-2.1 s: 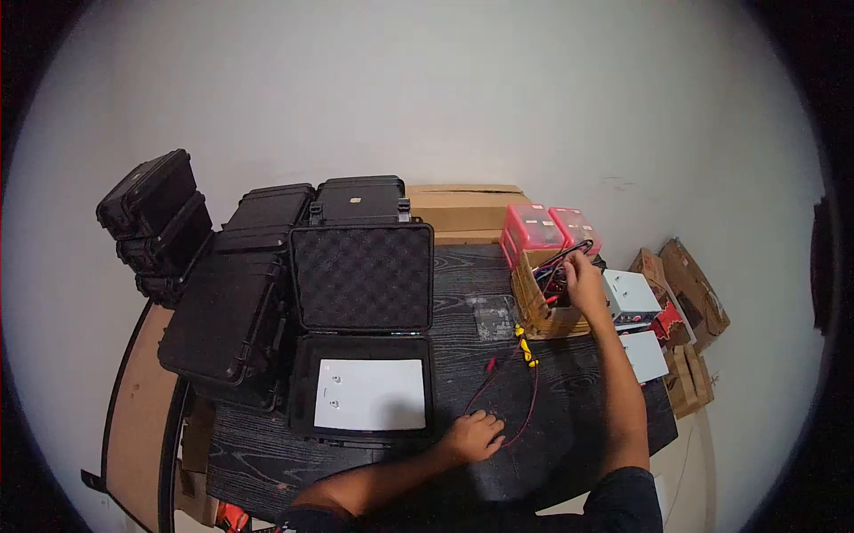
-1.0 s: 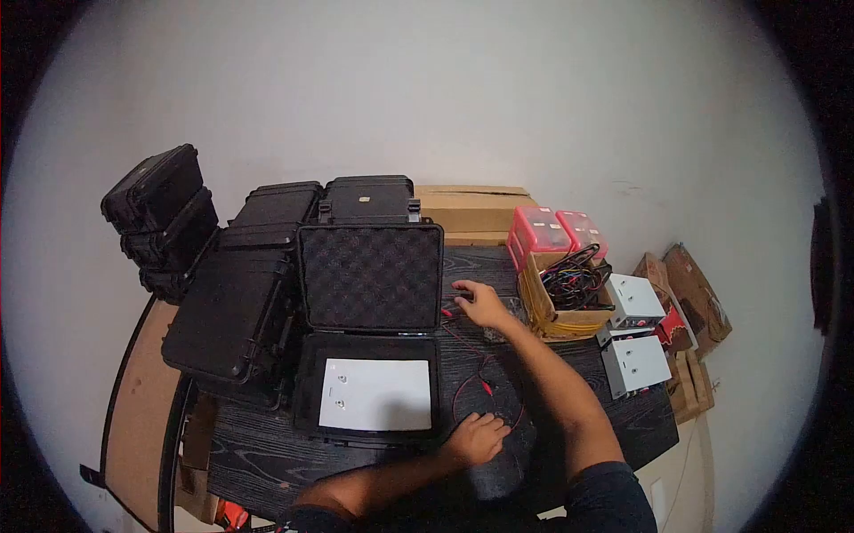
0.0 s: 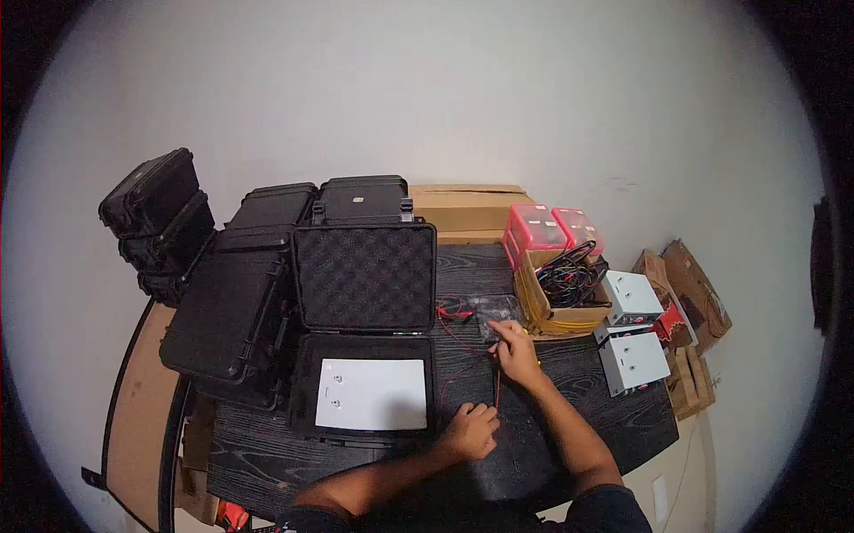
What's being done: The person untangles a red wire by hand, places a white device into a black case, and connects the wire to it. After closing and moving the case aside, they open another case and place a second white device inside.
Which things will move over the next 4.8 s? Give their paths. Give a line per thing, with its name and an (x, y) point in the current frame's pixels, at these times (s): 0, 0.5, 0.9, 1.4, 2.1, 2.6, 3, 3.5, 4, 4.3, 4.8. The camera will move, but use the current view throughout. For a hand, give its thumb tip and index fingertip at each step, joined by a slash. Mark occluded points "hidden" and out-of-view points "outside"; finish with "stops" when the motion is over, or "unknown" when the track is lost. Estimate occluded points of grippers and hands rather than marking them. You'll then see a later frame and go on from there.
red wire with alligator clips: (475, 357) (470, 365) (470, 356) (449, 366) (446, 361) stops
left hand: (491, 439)/(492, 427) (492, 433)/(504, 411) (487, 437)/(497, 422) (478, 434)/(481, 424) (487, 440)/(488, 413) (483, 426)/(488, 414) (484, 442)/(491, 421) (488, 440)/(491, 433) (487, 439)/(491, 422) (485, 439)/(489, 429) (484, 440)/(486, 428)
right hand: (502, 343)/(487, 329) (523, 371)/(519, 360) (510, 374)/(507, 356) (505, 402)/(498, 397) (496, 420)/(491, 412) (497, 420)/(495, 414) (499, 419)/(499, 413) (496, 437)/(489, 423) (500, 439)/(492, 433) (506, 433)/(498, 428) (497, 438)/(497, 428)

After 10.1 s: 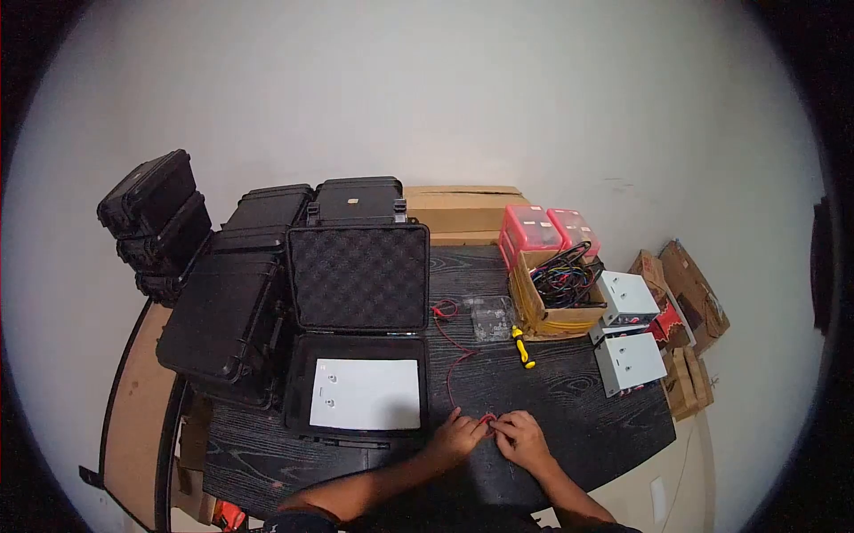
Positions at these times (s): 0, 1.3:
red wire with alligator clips: (451, 369) (468, 374)

